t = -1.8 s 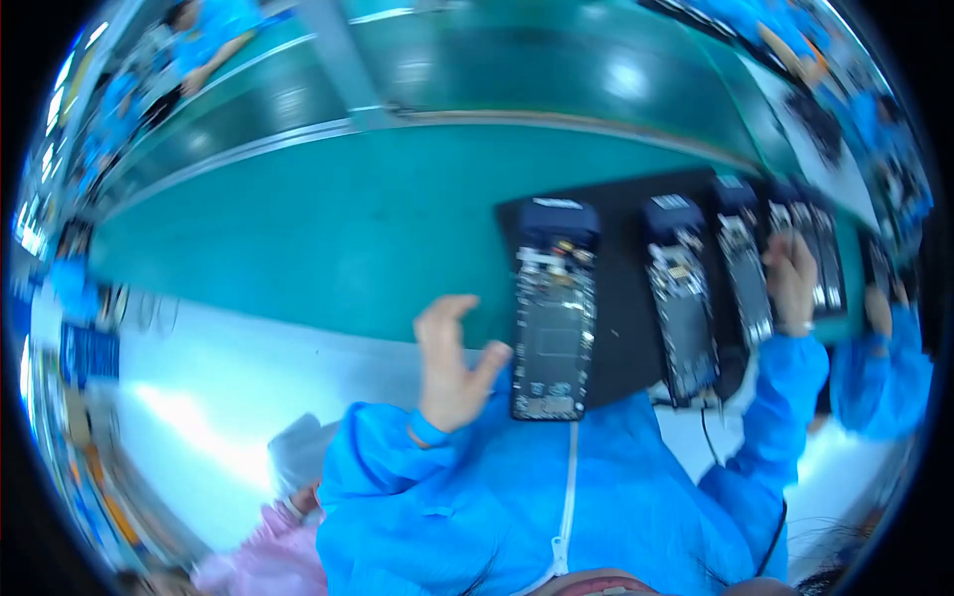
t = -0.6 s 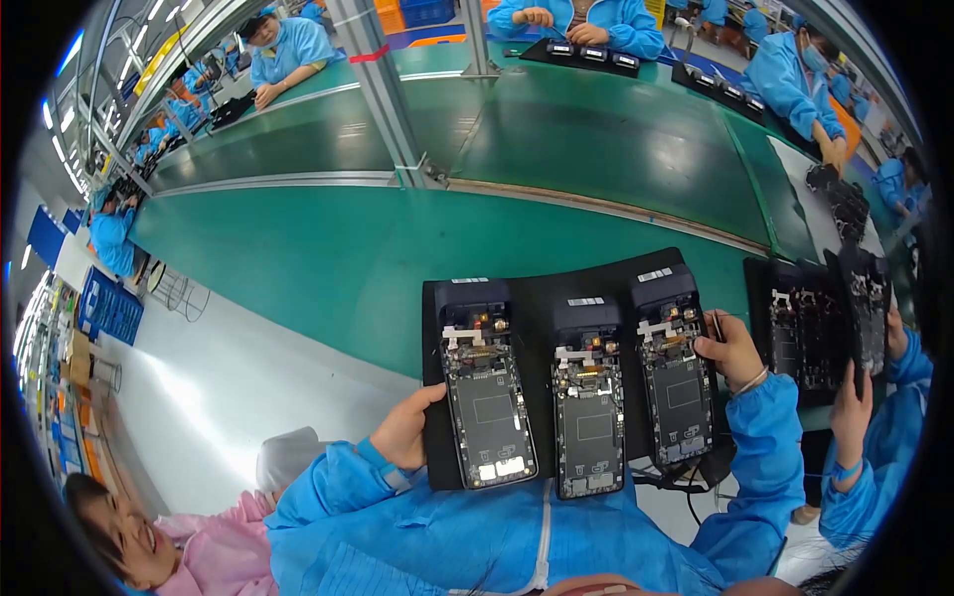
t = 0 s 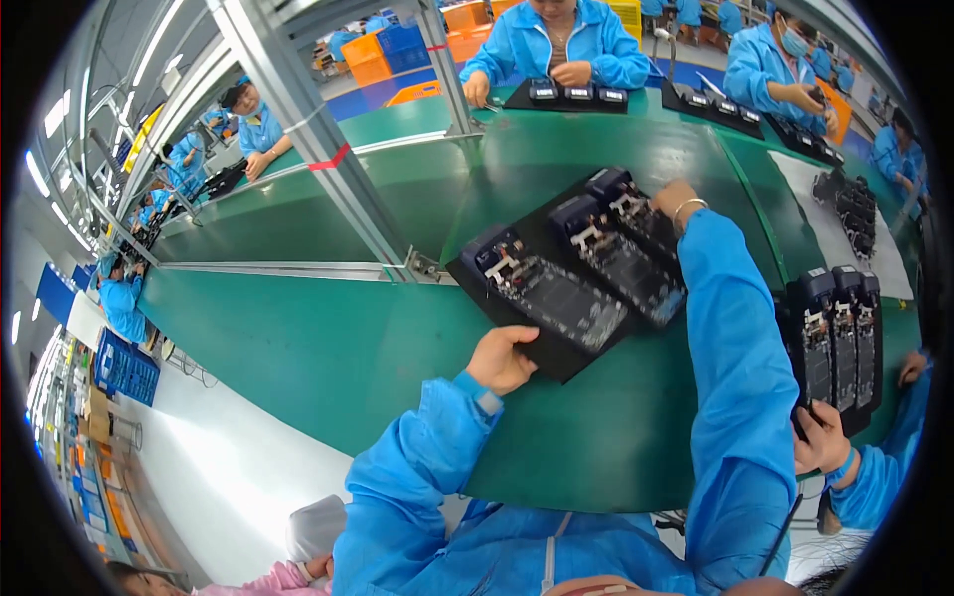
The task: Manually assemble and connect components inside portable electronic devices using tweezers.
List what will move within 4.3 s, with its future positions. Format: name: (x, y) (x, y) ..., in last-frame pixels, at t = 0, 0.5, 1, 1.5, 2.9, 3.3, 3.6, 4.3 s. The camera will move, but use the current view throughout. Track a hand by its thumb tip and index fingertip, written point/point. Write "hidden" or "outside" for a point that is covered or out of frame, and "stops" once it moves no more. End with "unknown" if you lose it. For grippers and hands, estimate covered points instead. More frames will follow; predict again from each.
black foam tray: (578, 276) (518, 209) (450, 170) (465, 189) (465, 189) (465, 189) (465, 189) hidden
open dark blue handheld device: (544, 291) (502, 219) (426, 167) (457, 194) (457, 194) (457, 194) (457, 194) hidden
open dark blue handheld device: (619, 261) (551, 185) (458, 143) (470, 155) (470, 155) (470, 155) (470, 155) hidden
open dark blue handheld device: (638, 213) (564, 156) (477, 130) (616, 147) hidden hidden hidden hidden
black foam tray: (835, 355) (835, 355) (835, 355) (820, 350) (611, 456) stops
open dark blue handheld device: (814, 343) (814, 343) (814, 343) (794, 337) (489, 434) stops
open dark blue handheld device: (845, 340) (845, 340) (845, 340) (828, 327) (566, 440) stops
open dark blue handheld device: (868, 337) (868, 337) (868, 337) (857, 324) (649, 432) (651, 445) (651, 442) (647, 437)
metal tweezers: hidden hidden (908, 378) hidden (733, 432) (678, 471) (653, 444) (650, 441)
left hand: (539, 327)/(554, 317) (526, 262)/(514, 251) (455, 202)/(434, 195) (775, 375)/(770, 377) (623, 444)/(640, 389) (642, 421)/(660, 391) (640, 416)/(652, 413) (641, 419)/(655, 408)
right hand: (654, 201)/(665, 196) (661, 164)/(665, 142) (897, 380)/(896, 365) (886, 325)/(890, 322) (733, 444)/(729, 419) (685, 485)/(686, 459) (666, 470)/(669, 433) (671, 467)/(662, 431)

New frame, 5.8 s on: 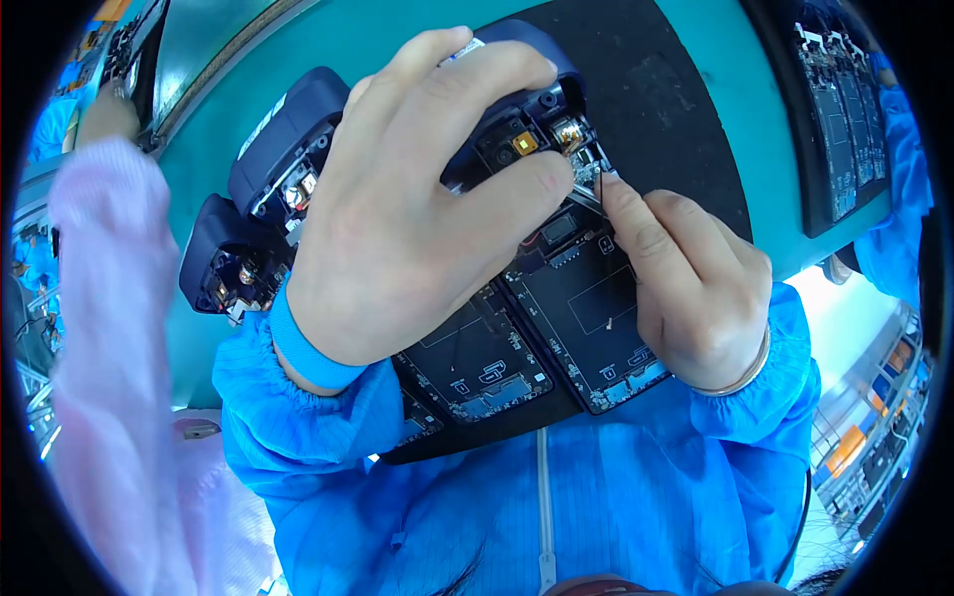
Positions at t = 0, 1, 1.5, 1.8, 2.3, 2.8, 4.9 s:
open dark blue handheld device: (569, 235) (613, 244) (609, 246) (606, 246) (650, 275) hidden (602, 254)
metal tweezers: (599, 206) (657, 212) (650, 200) (643, 194) (690, 220) (642, 189) (636, 192)
left hand: (482, 198)/(532, 171) (538, 191)/(636, 91) (555, 210)/(604, 201) (559, 220)/(604, 198) (606, 252)/(651, 231) unknown
right hand: (652, 238)/(617, 188) (685, 202)/(684, 201) (680, 198)/(676, 177) (683, 188)/(672, 165) (719, 219)/(716, 192) (683, 192)/(669, 160) (678, 183)/(663, 169)

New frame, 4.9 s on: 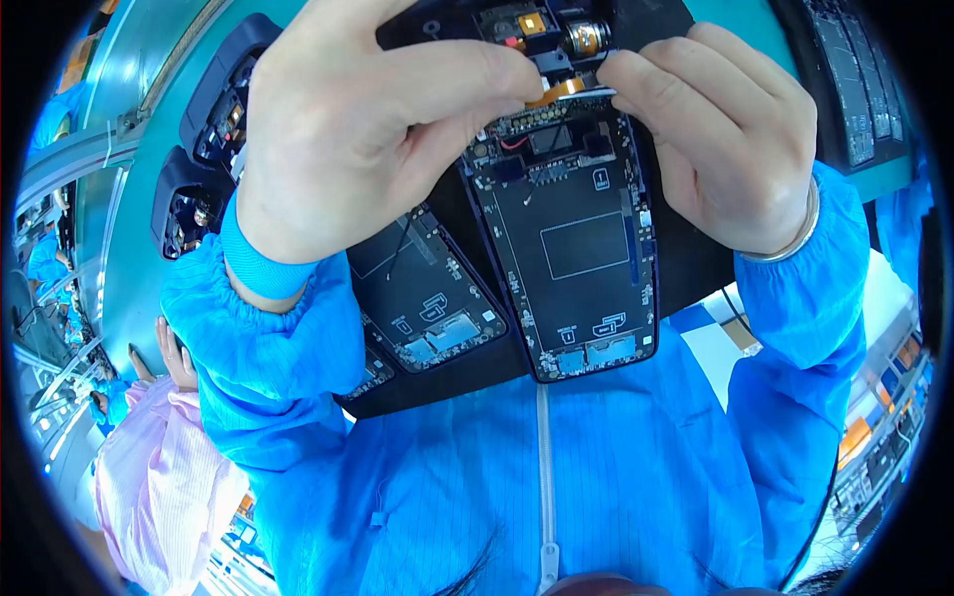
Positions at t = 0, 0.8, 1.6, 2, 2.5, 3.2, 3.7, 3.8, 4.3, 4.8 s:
open dark blue handheld device: (365, 216) (365, 216) (365, 216) (365, 216) (364, 195) (427, 217) (421, 215) (418, 219) (438, 210) (412, 221)
metal tweezers: (599, 94) (607, 87) (699, 44) (695, 54) (793, 90) (379, 217) (369, 207) (369, 211) (398, 184) (420, 214)
left hand: (478, 107)/(524, 78) (489, 96)/outside (553, 82)/outside (528, 69)/outside (263, 90)/(221, 34) (281, 224)/(302, 212) (264, 229)/(290, 212) (265, 239)/(285, 223) (300, 209)/(309, 199) (291, 215)/(261, 103)
right hand: (655, 87)/(626, 61) (680, 86)/(642, 58) outside (665, 14)/outside unknown

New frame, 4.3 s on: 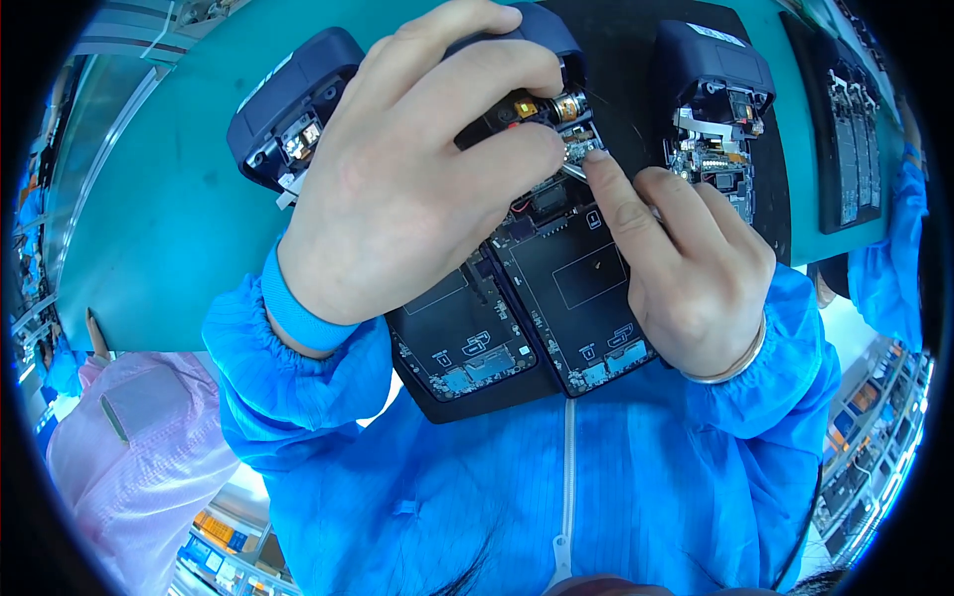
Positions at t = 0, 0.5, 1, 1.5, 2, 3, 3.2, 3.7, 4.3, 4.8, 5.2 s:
open dark blue handheld device: (563, 212) (542, 215) (584, 222) hidden hidden (588, 226) stops
metal tweezers: (581, 174) (620, 204) (626, 195) (609, 165) (627, 173) (621, 179) (612, 182) (616, 176) (744, 192) (720, 164) (702, 140)
left hand: (472, 165)/(523, 154) (441, 170)/(508, 37) (513, 176)/(625, 69) unknown
right hand: (654, 231)/(603, 163) (664, 221)/(627, 181) (658, 185)/(646, 182) (664, 159)/(641, 136) (698, 188)/(669, 149) (671, 189)/(641, 142) (659, 197)/(638, 161) (678, 191)/(649, 156) (808, 207)/(790, 143) (722, 158)/(719, 109) (696, 142)/(710, 104)

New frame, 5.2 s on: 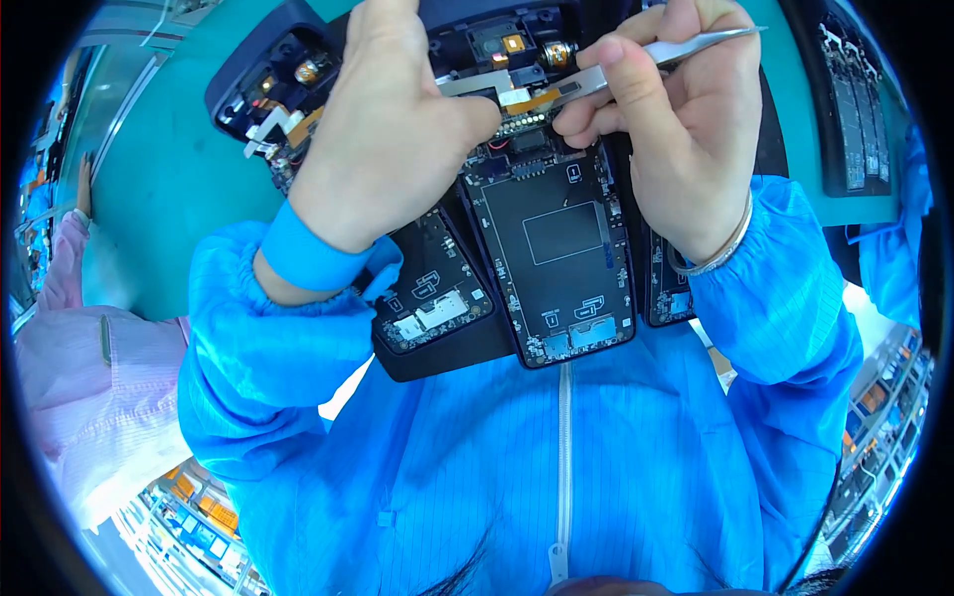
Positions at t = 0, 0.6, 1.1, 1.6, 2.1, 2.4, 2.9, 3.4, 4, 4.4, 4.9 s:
open dark blue handheld device: (358, 191) (335, 200) (322, 192) (315, 192) (312, 191) (310, 190) (315, 193) (314, 192) (304, 194) (318, 224) (316, 229)
metal tweezers: (648, 60) (534, 149) (342, 157) (348, 161) (340, 163) (339, 149) (361, 140) (371, 139) (386, 138) (407, 180) (387, 178)
left hand: (477, 116)/outside (315, 179)/(282, 89) (280, 162)/(294, 145) (274, 179)/(292, 149) unknown
right hand: (640, 60)/(651, 24) (484, 221)/(462, 75) (409, 175)/(364, 128) (404, 168)/(356, 133) (414, 172)/(346, 126) (416, 163)/(343, 115) (436, 146)/(362, 109) (430, 149)/(367, 108) (423, 145)/(388, 117) (418, 167)/(431, 189) (395, 165)/(412, 173)

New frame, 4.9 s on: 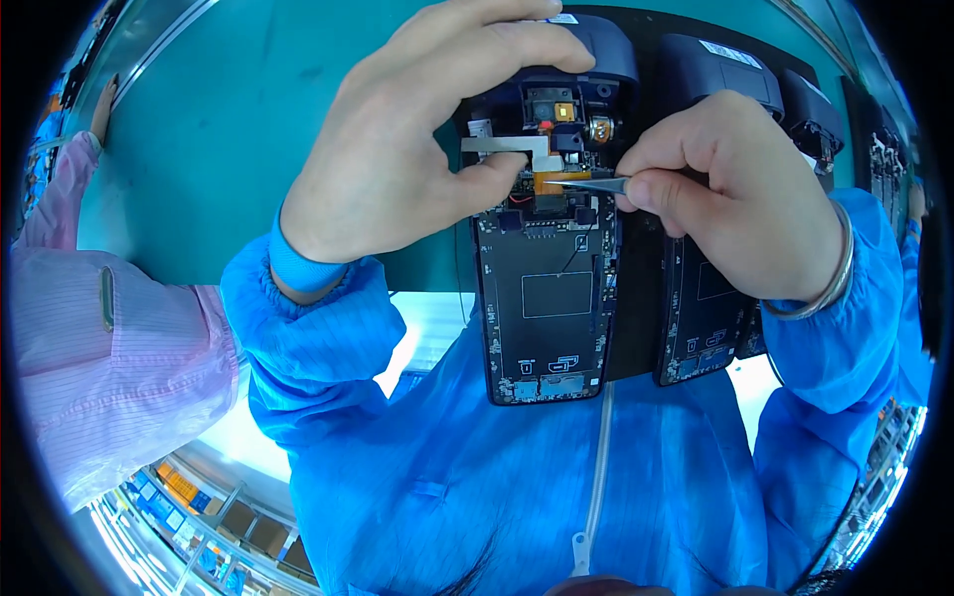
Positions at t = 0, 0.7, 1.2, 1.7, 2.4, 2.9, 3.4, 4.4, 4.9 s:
open dark blue handheld device: (552, 218) (559, 218) (550, 219) (545, 218) (539, 221) (534, 206) (527, 202) (536, 211) (532, 227)
metal tweezers: (608, 185) (609, 155) (603, 156) (600, 152) (595, 158) (592, 141) (577, 144) (716, 146) (667, 128)
left hand: (483, 152)/(582, 69) (505, 160)/(536, 154) (514, 154)/(534, 159) (502, 170)/(524, 142) (510, 152)/(527, 148) (488, 154)/(516, 128) (507, 151)/(548, 102) (523, 127)/outside (516, 165)/outside
right hand: (632, 177)/(631, 188) (661, 157)/(643, 133) (653, 157)/(633, 133) (648, 152)/(626, 128) (657, 157)/(627, 135) (645, 144)/(622, 121) (637, 139)/(609, 123) (738, 129)/(769, 108) (654, 79)/(722, 77)

